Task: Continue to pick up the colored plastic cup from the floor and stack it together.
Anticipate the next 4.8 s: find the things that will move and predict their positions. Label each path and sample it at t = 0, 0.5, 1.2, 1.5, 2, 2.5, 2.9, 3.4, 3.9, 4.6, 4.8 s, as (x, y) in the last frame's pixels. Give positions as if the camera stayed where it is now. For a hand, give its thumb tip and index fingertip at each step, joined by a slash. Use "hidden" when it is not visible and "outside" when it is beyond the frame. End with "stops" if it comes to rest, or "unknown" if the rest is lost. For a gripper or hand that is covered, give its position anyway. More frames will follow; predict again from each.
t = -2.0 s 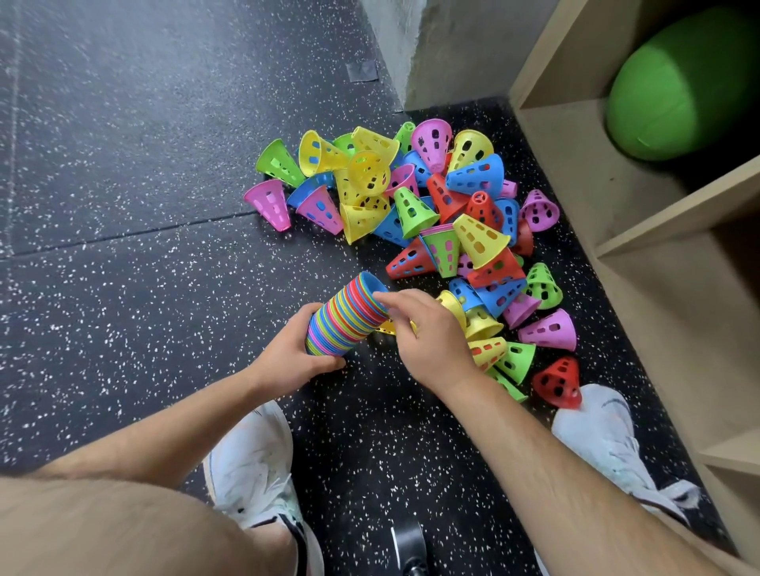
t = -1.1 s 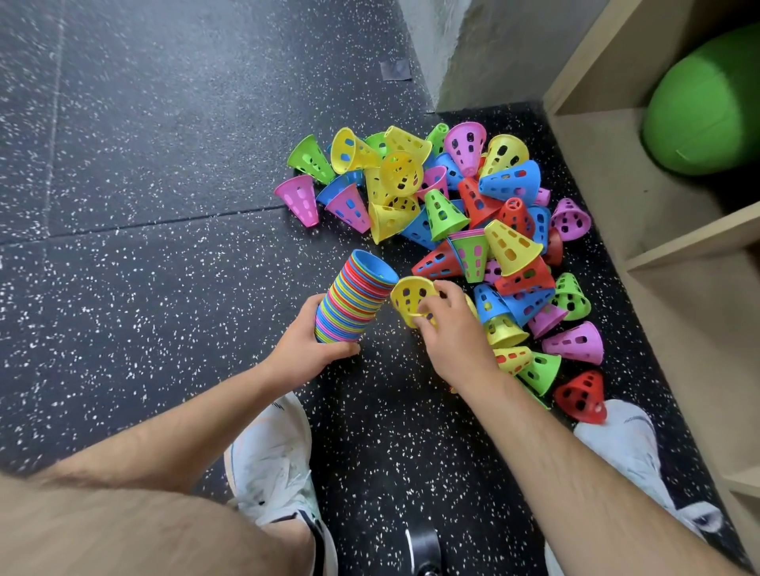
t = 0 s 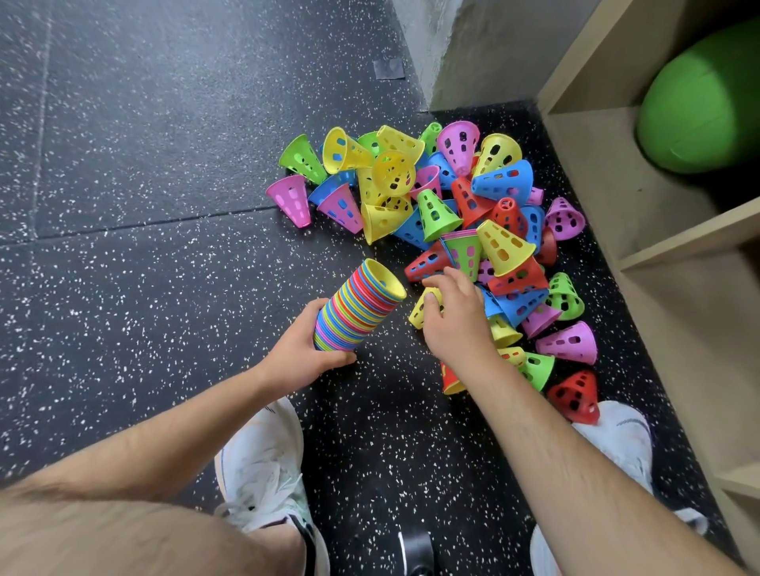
tall stack of colored cups: (357, 308) (361, 309) (370, 324) (382, 341) (385, 350) (376, 329) stops
yellow plastic cup: (425, 309) (427, 305) (405, 303) (419, 328) (424, 343) (412, 310) hidden hidden hidden hidden hidden
red cup with yellow cup inside: (451, 379) (451, 379) (451, 379) (451, 379) (463, 367) (460, 311) (418, 314) (419, 314) (418, 314) hidden hidden
yellow cup with red cup inside: (512, 357) (512, 357) (512, 357) (512, 357) (512, 357) (512, 357) (512, 357) (471, 375) (485, 348) (439, 325) (436, 326)
left hand: (351, 359)/(342, 309) (354, 361)/(345, 311) (356, 374)/(357, 323) (360, 386)/(367, 330) (357, 392)/(372, 338) (356, 377)/(359, 327) (356, 378)/(359, 325) (356, 378)/(360, 328) (359, 378)/(359, 325) (357, 378)/(357, 324) (359, 379)/(365, 328)
right hand: (431, 293)/(425, 279) (449, 305)/(445, 304) (423, 323)/(414, 314) (483, 348)/(484, 365) (466, 373)/(463, 384) (480, 330)/(478, 321) (433, 338)/(424, 326) (452, 363)/(450, 357) (452, 338)/(478, 323) (412, 332)/(422, 309) (436, 323)/(441, 310)

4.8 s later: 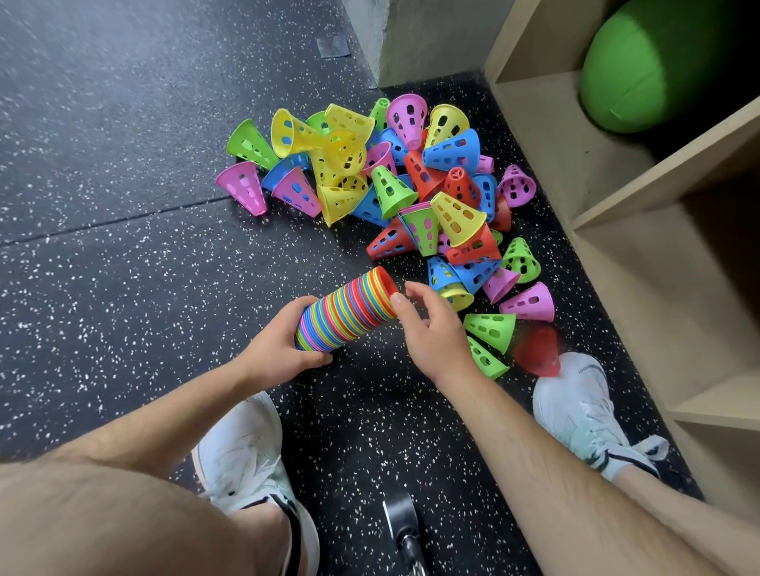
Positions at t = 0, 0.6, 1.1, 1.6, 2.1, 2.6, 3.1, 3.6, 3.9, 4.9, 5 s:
tall stack of colored cups: (344, 311) (349, 313) (343, 307) (337, 300) (300, 271) (233, 232) (217, 235) (234, 234) (245, 236) (233, 227) (235, 227)
blue cup with yellow cup inside: (446, 281) (442, 282) (407, 282) (370, 256) (298, 208) (193, 167) (165, 170) (197, 172) hidden hidden hidden
pink plastic cup: (242, 188) (242, 188) (242, 188) (242, 188) (242, 188) (242, 188) (249, 164) (259, 132) (232, 181) (236, 198) (238, 198)
green plastic cup: (252, 144) (252, 144) (252, 144) (252, 144) (252, 144) (252, 144) (252, 144) (252, 144) (252, 144) (254, 161) (251, 150)
left hand: (330, 358)/(330, 307) (329, 361)/(329, 309) (326, 358)/(321, 308) (322, 355)/(317, 305) (310, 324)/(284, 282) (264, 273)/(232, 240) (255, 270)/(218, 243) (265, 277)/(232, 243) (272, 277)/(239, 241) (264, 267)/(233, 240) (265, 267)/(234, 240)
right hand: (396, 294)/(402, 282) (421, 293)/(441, 274) (417, 285)/(416, 270) (393, 262)/(381, 249) (332, 227)/(324, 222) (253, 161)/(244, 154) (252, 192)/(232, 173) (280, 111)/(273, 113) (259, 175)/(250, 174) (261, 136)/(248, 131) (264, 133)/(251, 132)

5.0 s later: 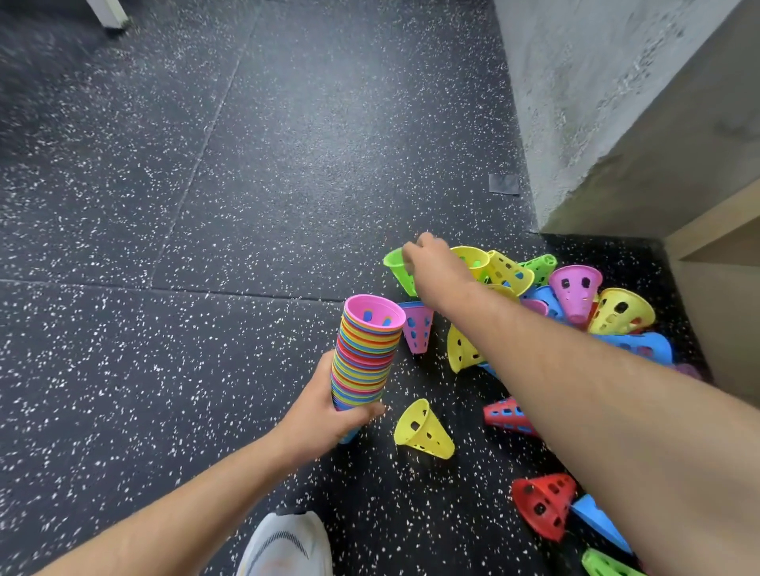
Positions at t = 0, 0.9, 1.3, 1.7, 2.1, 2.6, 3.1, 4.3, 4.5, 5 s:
tall stack of colored cups: (366, 354) (373, 361) (369, 356) (366, 352) (365, 354) (377, 359) (387, 363) (402, 381) (406, 382) (424, 394)
green plastic cup: (401, 270) (387, 326) (379, 312) (374, 308) (373, 307) hidden hidden hidden hidden hidden
pink cup with blue cup inside: (417, 327) (417, 327) (417, 327) (414, 332) (426, 305) (393, 324) (406, 317) (423, 345) hidden hidden
yellow plastic cup: (423, 430) (423, 430) (423, 430) (423, 430) (423, 430) (423, 430) (409, 454) (451, 345) (445, 364) (457, 364)
left hand: (381, 410)/(360, 364) (381, 422)/(364, 368) (380, 418)/(360, 366) (378, 412)/(357, 365) (379, 414)/(360, 366) (383, 424)/(366, 371) (382, 426)/(369, 373) (393, 439)/(386, 379) (399, 445)/(390, 379) (405, 452)/(400, 384)
right hand: (422, 265)/(410, 259) (398, 361)/(400, 341) (431, 332)/(428, 297) (426, 314)/(421, 303) (447, 298)/(444, 294) (419, 351)/(410, 335) (422, 461)/(396, 426) (474, 362)/(466, 344) (429, 410)/(442, 361) (532, 399)/(538, 373)

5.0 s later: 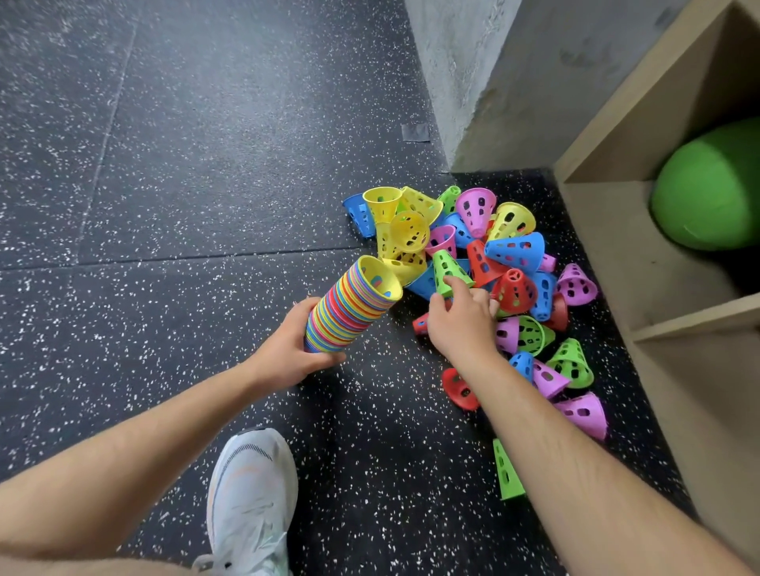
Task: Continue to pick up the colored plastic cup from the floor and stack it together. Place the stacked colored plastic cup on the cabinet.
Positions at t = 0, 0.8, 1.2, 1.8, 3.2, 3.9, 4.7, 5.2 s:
tall stack of colored cups: (351, 306) (349, 302) (339, 300) (392, 100) hidden hidden hidden hidden
green plastic cup: (450, 273) (382, 258) (365, 260) (427, 46) hidden hidden hidden hidden
left hand: (343, 358)/(333, 305) (343, 355)/(333, 303) (343, 357)/(323, 301) (373, 223)/(337, 136) unknown
right hand: (440, 295)/(447, 278) (409, 260)/(400, 247) (374, 301)/(367, 264) (452, 98)/outside unknown

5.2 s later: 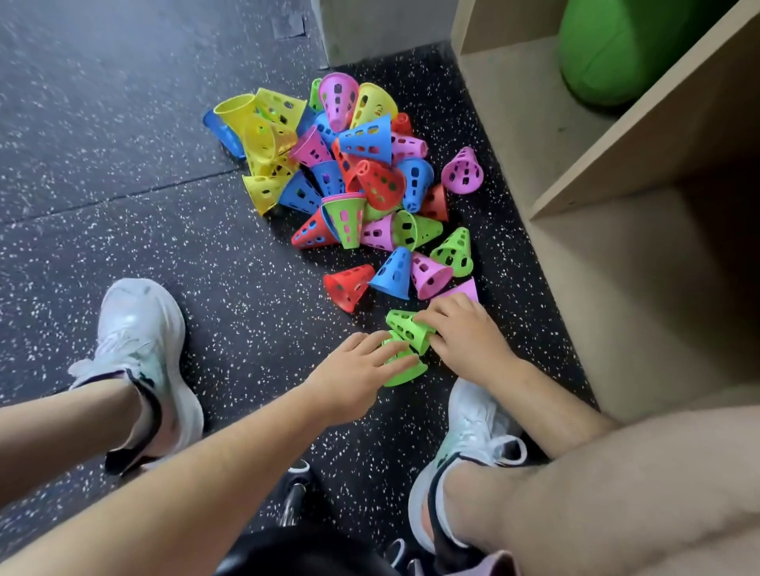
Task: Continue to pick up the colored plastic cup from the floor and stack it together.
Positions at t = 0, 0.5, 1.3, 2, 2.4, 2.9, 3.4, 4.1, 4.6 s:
green plastic cup: (403, 365) (386, 370) (410, 324) (399, 341) (396, 341) (400, 338) (407, 335) (400, 338) (401, 328)
green plastic cup: (410, 329) (425, 311) (424, 306) (410, 336) (407, 337) (410, 335) hidden hidden hidden
red plastic cup: (459, 352) (459, 352) (459, 352) (462, 355) (464, 324) (461, 298) (430, 324) (414, 323) (410, 317)
pink plastic cup: (463, 292) (463, 292) (463, 292) (463, 292) (463, 292) (463, 292) (463, 292) (457, 285) (417, 300)
left hand: (358, 399)/(405, 365) (376, 366)/(388, 343) (431, 342)/(423, 301) (414, 361)/(399, 308) (411, 360)/(396, 308) (414, 361)/(399, 306) (430, 352)/(419, 299) (407, 352)/(404, 302) (436, 335)/(403, 288)
right hand: (434, 336)/(419, 320) (450, 300)/(438, 281) (440, 294)/(433, 286) (454, 350)/(452, 357) (447, 343)/(464, 308) (461, 302)/(478, 275) (431, 333)/(434, 301) (481, 290)/(469, 293) (440, 307)/(425, 297)

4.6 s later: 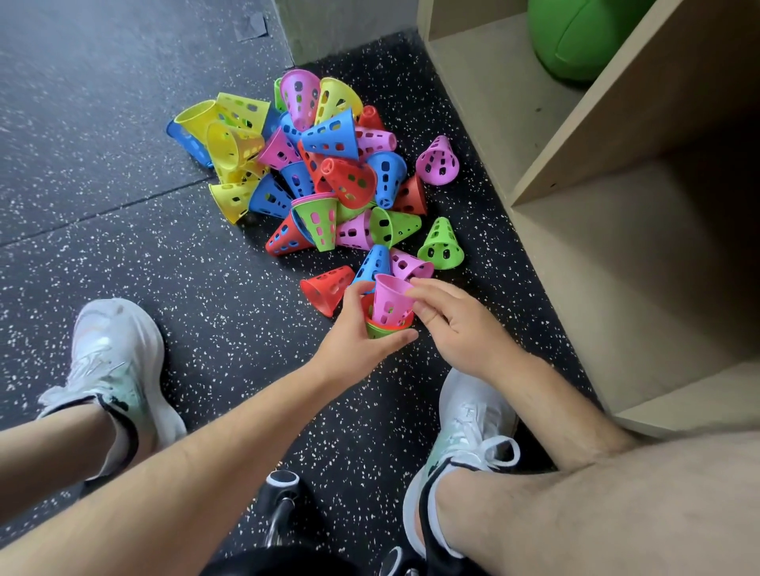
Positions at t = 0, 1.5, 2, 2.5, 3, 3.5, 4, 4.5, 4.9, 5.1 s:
green plastic cup: (382, 329) (305, 320) (340, 313) (337, 329) (339, 337) (329, 338) (334, 341) (350, 326) (359, 301) (363, 294)
red plastic cup: (382, 318) (298, 315) hidden hidden hidden hidden hidden hidden hidden hidden
pink plastic cup: (393, 299) (298, 306) (326, 297) hidden hidden hidden hidden hidden hidden hidden
red plastic cup: (327, 290) (348, 250) (356, 283) (345, 309) (347, 318) (327, 321) (331, 333) hidden hidden hidden
blue plastic cup: (374, 264) (374, 264) (374, 264) (374, 264) (373, 275) (351, 309) (343, 320) (361, 304) (363, 279) (367, 276)
pink plastic cup: (410, 266) (410, 266) (410, 266) (410, 266) (410, 266) (410, 266) (408, 265) (397, 274) (387, 261) (382, 258)
left hand: (416, 334)/(379, 287) (338, 320)/(301, 290) (375, 318)/(346, 278) (369, 328)/(338, 293) (372, 339)/(336, 299) (367, 341)/(340, 303) (371, 345)/(347, 306) (388, 331)/(362, 288) (398, 308)/(371, 266) (404, 297)/(375, 254)
right hand: (417, 304)/(401, 295) (329, 280)/(351, 248) (346, 300)/(360, 255) (379, 287)/(385, 294) (374, 294)/(385, 263) (349, 322)/(361, 277) (390, 284)/(401, 298) (413, 276)/(412, 280) (418, 269)/(412, 259) (409, 276)/(400, 265)

